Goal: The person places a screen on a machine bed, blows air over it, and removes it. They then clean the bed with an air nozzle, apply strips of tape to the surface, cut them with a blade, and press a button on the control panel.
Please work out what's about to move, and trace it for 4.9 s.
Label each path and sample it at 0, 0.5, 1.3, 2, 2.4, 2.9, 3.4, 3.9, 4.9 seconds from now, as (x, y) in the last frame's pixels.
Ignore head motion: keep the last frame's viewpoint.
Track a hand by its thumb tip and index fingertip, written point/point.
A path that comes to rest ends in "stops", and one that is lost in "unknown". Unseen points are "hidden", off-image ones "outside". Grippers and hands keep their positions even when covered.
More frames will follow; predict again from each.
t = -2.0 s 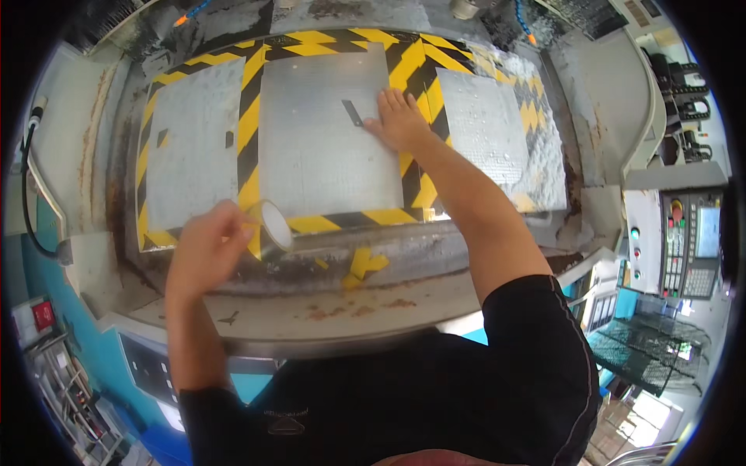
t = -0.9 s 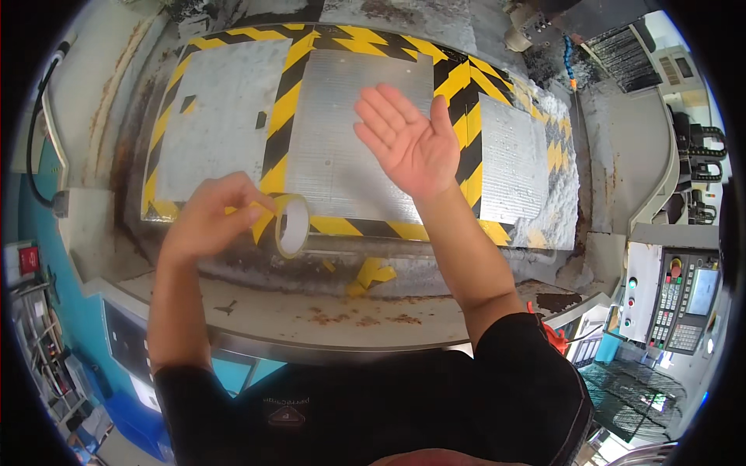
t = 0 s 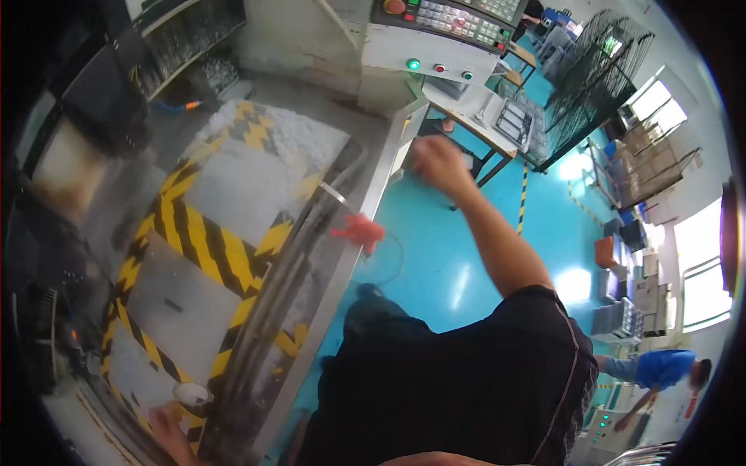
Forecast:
yellow and black tape roll: (192, 397) (201, 453) (224, 433) outside outside outside outside stops
small dark cutter blade: (173, 305) (173, 305) (173, 305) (179, 280) (198, 387) outside hidden hidden hidden
orange air blow gun: (361, 231) (361, 231) (361, 231) hidden hidden hidden hidden (417, 135) (178, 223)
left hand: (167, 411)/(168, 416) (176, 463)/(165, 460) (205, 455)/(209, 461) outside outside outside outside outside outside
right hand: (417, 150)/(415, 147) (469, 84)/(470, 80) (395, 284)/(380, 294) (184, 277)/(188, 271) outside outside (362, 307)/(368, 303) (386, 137)/(373, 143) (175, 242)/(193, 231)

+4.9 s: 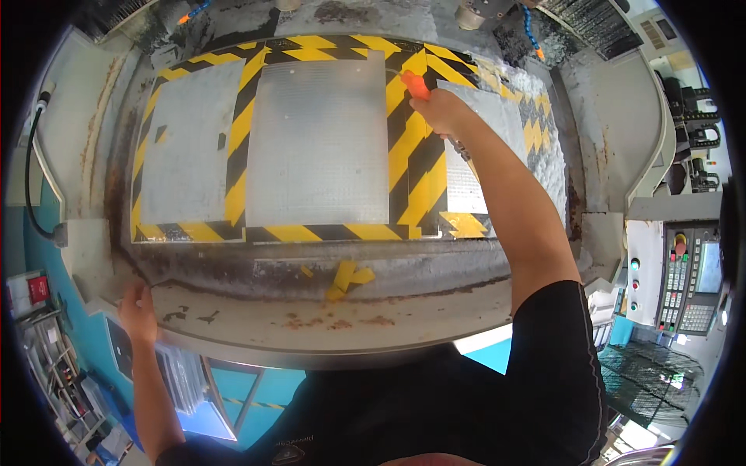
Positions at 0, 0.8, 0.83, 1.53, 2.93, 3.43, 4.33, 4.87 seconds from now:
orange air blow gun: (416, 86) (415, 111) (415, 113) (429, 256) (386, 143) (346, 75) (390, 56) (424, 65)
left hand: (145, 290)/(142, 284) (145, 293)/(143, 289) (146, 293)/(143, 289) (143, 287)/(138, 283) (343, 155)/(338, 123) (329, 114)/(303, 88) unknown
right hand: (410, 103)/(431, 118) (416, 129)/(432, 138) (416, 131)/(432, 140) (435, 272)/(452, 265) (392, 143)/(407, 149) (346, 89)/(361, 78) (401, 72)/(414, 67) (431, 77)/(446, 73)

